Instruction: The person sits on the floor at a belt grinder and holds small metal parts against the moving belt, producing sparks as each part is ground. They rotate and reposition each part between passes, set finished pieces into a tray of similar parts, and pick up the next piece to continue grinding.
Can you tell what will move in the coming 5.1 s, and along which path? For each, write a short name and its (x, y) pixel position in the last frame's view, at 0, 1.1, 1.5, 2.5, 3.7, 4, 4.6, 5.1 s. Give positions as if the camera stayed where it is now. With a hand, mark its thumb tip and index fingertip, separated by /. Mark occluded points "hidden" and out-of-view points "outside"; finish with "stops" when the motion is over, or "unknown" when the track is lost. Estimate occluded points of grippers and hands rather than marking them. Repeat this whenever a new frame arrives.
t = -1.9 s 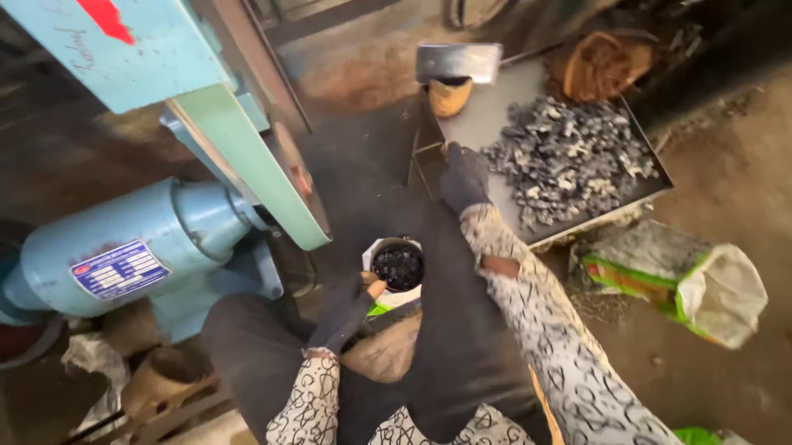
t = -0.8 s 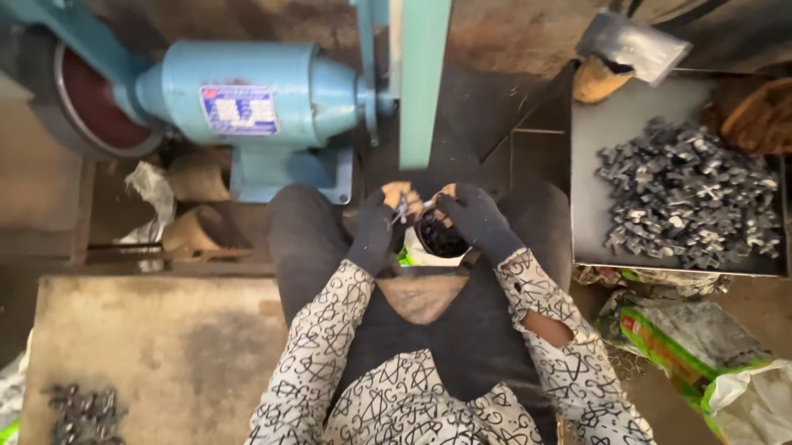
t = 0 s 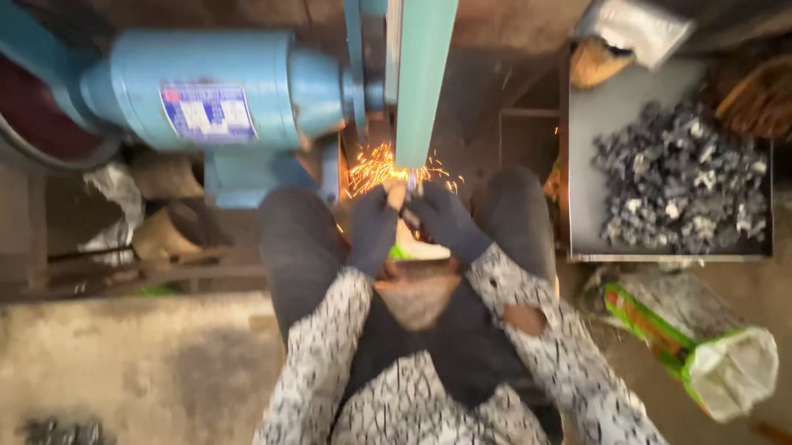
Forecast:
small cross-shaped metal part: (412, 184) (422, 177) (411, 188) (422, 201) hidden hidden hidden hidden
small cross-shaped metal part: hidden hidden hidden hidden hidden hidden (392, 210) (401, 196)
left hand: (400, 188)/(409, 186) (410, 195)/(410, 184) (408, 193)/(415, 182) (408, 194)/(414, 191) (431, 236)/(428, 231) (438, 237)/(430, 231) (388, 191)/(398, 192) (385, 184)/(394, 177)
right hand: (407, 199)/(409, 208) (429, 189)/(421, 179) (416, 199)/(408, 202) (434, 206)/(430, 186) (550, 160)/(563, 143) (584, 167)/(594, 153) (428, 205)/(431, 202) (398, 205)/(393, 211)

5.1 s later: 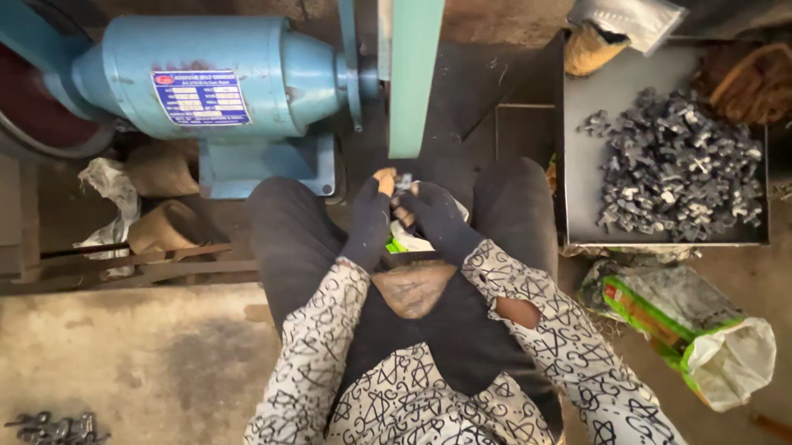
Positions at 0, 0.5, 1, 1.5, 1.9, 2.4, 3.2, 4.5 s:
small cross-shaped metal part: (403, 184) (410, 174) (418, 166) (420, 176) (411, 175) (422, 172) (411, 187) (422, 161)
left hand: (387, 173)/(396, 166) (399, 174)/(404, 178) (406, 179)/(414, 185) (412, 185)/(412, 167) (401, 178)/(408, 172) (408, 175)/(408, 172) (406, 190)/(399, 189) (408, 170)/(411, 177)
right hand: (400, 193)/(395, 199) (406, 184)/(407, 188) (420, 181)/(419, 183) (422, 192)/(416, 176) (417, 183)/(409, 184) (430, 181)/(426, 176) (417, 194)/(415, 180) (432, 161)/(429, 157)

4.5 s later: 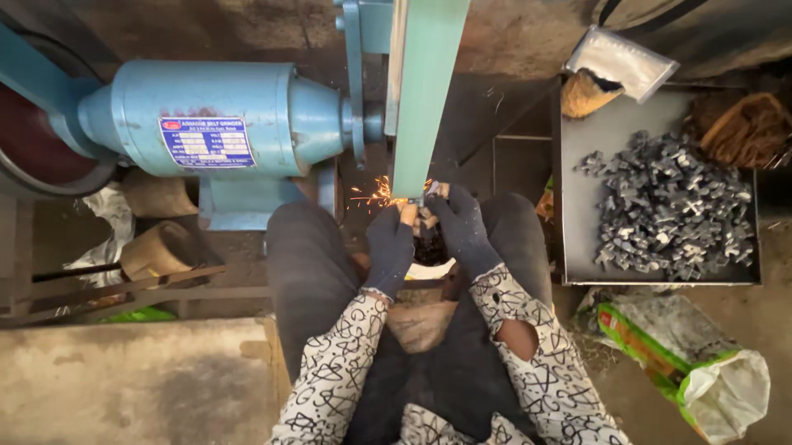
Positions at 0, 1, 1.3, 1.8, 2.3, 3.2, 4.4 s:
small cross-shaped metal part: hidden hidden (406, 235) (408, 210) (415, 211) (408, 217) (419, 220)
left hand: (409, 208)/(411, 213) (402, 214)/(408, 211) (398, 227)/(407, 219) (398, 211)/(407, 215) (400, 217)/(403, 214) (404, 223)/(409, 212) (401, 222)/(396, 209)
right hand: (432, 200)/(430, 195) (466, 205)/(468, 200) (397, 253)/(395, 259) (406, 226)/(409, 236) (415, 224)/(413, 216) (415, 233)/(403, 228) (421, 225)/(416, 226)

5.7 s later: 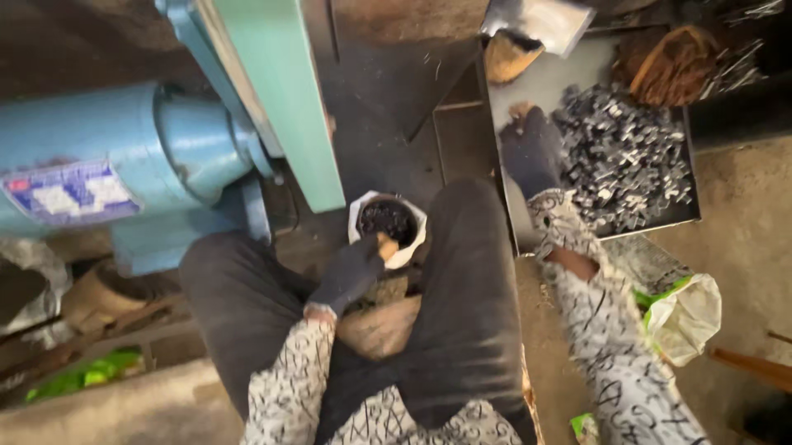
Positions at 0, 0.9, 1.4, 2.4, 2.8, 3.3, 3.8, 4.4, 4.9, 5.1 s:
small cross-shaped metal part: hidden (342, 208) (345, 213) (348, 220) (347, 205) (360, 206) (351, 209) (353, 199) hidden hidden
left hand: (391, 245)/(387, 235) (333, 215)/(341, 209) (334, 220)/(341, 208) (339, 222)/(347, 212) (334, 210)/(342, 213) (344, 217)/(348, 208) (337, 219)/(337, 208) (341, 209)/(349, 204) (390, 260)/(383, 256) (394, 251)/(388, 246)
right hand: (506, 123)/(512, 108) (342, 226)/(334, 227) (346, 230)/(349, 222) (350, 235)/(337, 234) (353, 210)/(358, 211) (371, 215)/(367, 205) (356, 213)/(354, 219) (367, 193)/(367, 193) (507, 159)/(516, 150) (517, 142)/(520, 138)

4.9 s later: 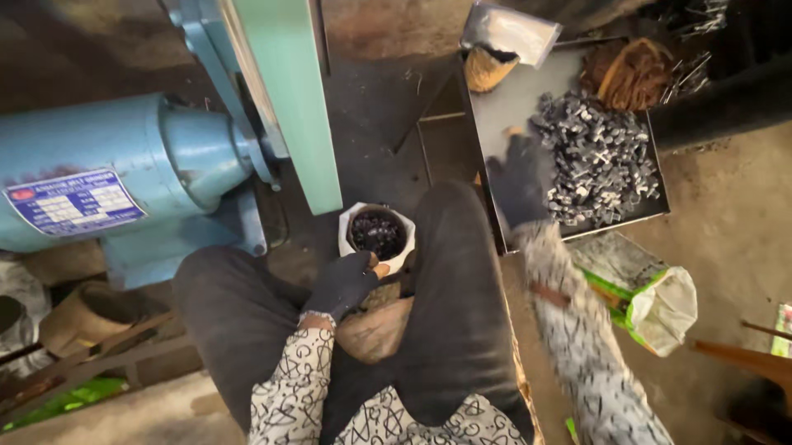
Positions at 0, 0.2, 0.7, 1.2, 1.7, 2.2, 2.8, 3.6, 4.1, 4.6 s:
small cross-shaped metal part: hidden hidden hidden (333, 213) (336, 218) (343, 209) (337, 220) (347, 223) (338, 211) (343, 207)
left hand: (384, 264)/(375, 261) (387, 255)/(380, 251) (325, 230)/(337, 218) (326, 224)/(332, 215) (327, 227)/(331, 219) (334, 226)/(334, 225) (327, 223)/(334, 214) (331, 221)/(340, 220) (329, 218)/(337, 214) (335, 214)/(336, 214)
right hand: (489, 163)/(497, 154) (497, 148)/(500, 143) (345, 257)/(338, 249) (336, 230)/(336, 237) (340, 238)/(340, 236) (345, 221)/(341, 223) (343, 232)/(335, 230) (363, 228)/(364, 212) (344, 211)/(344, 216) (355, 201)/(350, 199)

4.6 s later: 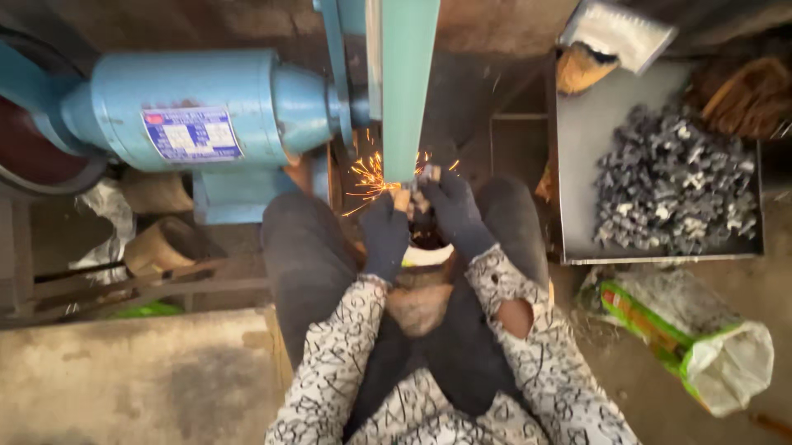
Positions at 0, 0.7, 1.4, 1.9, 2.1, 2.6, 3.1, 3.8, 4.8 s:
small cross-shaped metal part: hidden hidden (378, 217) (399, 190) (403, 193) (407, 195) (411, 189) (405, 187) (408, 197)
left hand: (403, 192)/(404, 193) (443, 259)/(430, 242) (375, 203)/(383, 193) (390, 200)/(394, 193) (392, 199)/(394, 195) (396, 205)/(396, 193) (401, 205)/(402, 205) (392, 193)/(394, 190) (392, 200)/(387, 188)
right hand: (424, 183)/(420, 181) (610, 138)/(610, 134) (420, 213)/(411, 219) (402, 205)/(401, 207) (401, 211)/(408, 213) (405, 212)/(401, 206) (413, 204)/(409, 200) (412, 193)/(418, 184) (415, 203)/(405, 204)

